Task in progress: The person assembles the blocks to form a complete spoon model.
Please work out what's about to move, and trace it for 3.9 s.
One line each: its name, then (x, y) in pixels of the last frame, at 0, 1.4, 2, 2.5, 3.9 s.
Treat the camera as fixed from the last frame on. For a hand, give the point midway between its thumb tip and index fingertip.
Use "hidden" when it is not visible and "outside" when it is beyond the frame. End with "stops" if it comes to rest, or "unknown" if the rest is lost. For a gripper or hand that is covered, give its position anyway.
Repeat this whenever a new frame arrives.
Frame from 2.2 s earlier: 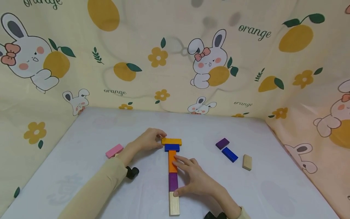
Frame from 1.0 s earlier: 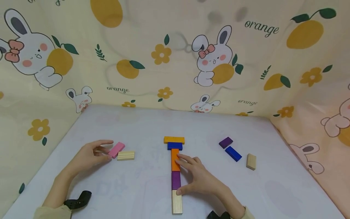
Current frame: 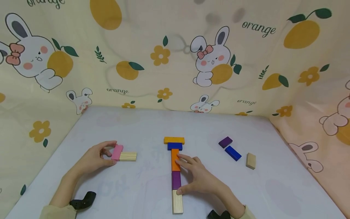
pink block: (117, 152) (114, 149) (127, 138) (146, 131) (161, 131)
left hand: (120, 152) (117, 148) (129, 138) (149, 132) (163, 131)

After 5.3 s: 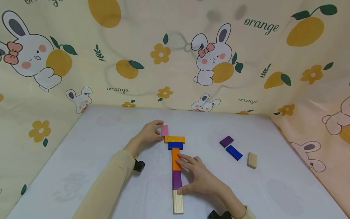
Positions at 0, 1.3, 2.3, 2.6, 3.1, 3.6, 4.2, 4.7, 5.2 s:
left hand: (167, 130) (180, 166) unknown
right hand: (179, 175) (179, 174) (181, 172) (184, 170) (206, 164) (237, 153) stops

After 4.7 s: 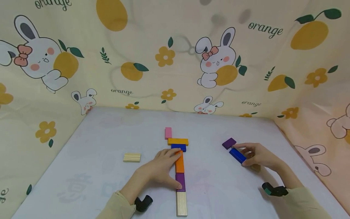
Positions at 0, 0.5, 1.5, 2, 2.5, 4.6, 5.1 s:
blue block: (238, 156) (238, 156) (234, 157) (209, 144) (193, 135) (186, 133) (186, 134)
right hand: (240, 155) (240, 155) (236, 156) (211, 144) (195, 135) (189, 132) (191, 139)

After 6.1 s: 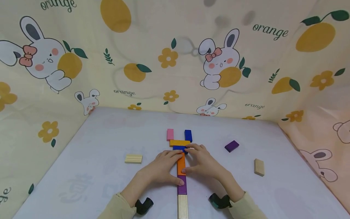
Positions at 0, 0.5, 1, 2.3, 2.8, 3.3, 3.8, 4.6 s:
striped natural wood block: (133, 159) (133, 159) (133, 159) (135, 159) (134, 159) (134, 158) (150, 147) (172, 133)

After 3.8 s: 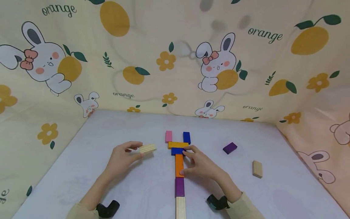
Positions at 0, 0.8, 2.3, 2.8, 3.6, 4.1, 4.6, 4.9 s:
striped natural wood block: (148, 148) (171, 135) (177, 138) stops
left hand: (147, 149) (171, 135) (178, 136) (179, 136) (180, 137) (179, 137) (179, 143) (181, 160)

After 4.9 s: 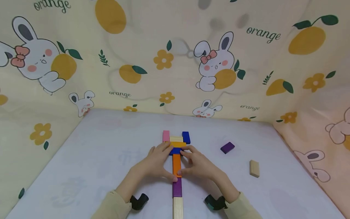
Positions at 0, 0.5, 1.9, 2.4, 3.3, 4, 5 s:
dark purple block: (227, 147) (227, 147) (227, 147) (228, 148) (227, 149) (204, 137) (178, 132)
right hand: (182, 161) (181, 161) (223, 143) (231, 145) (231, 148) (207, 138) (182, 132)

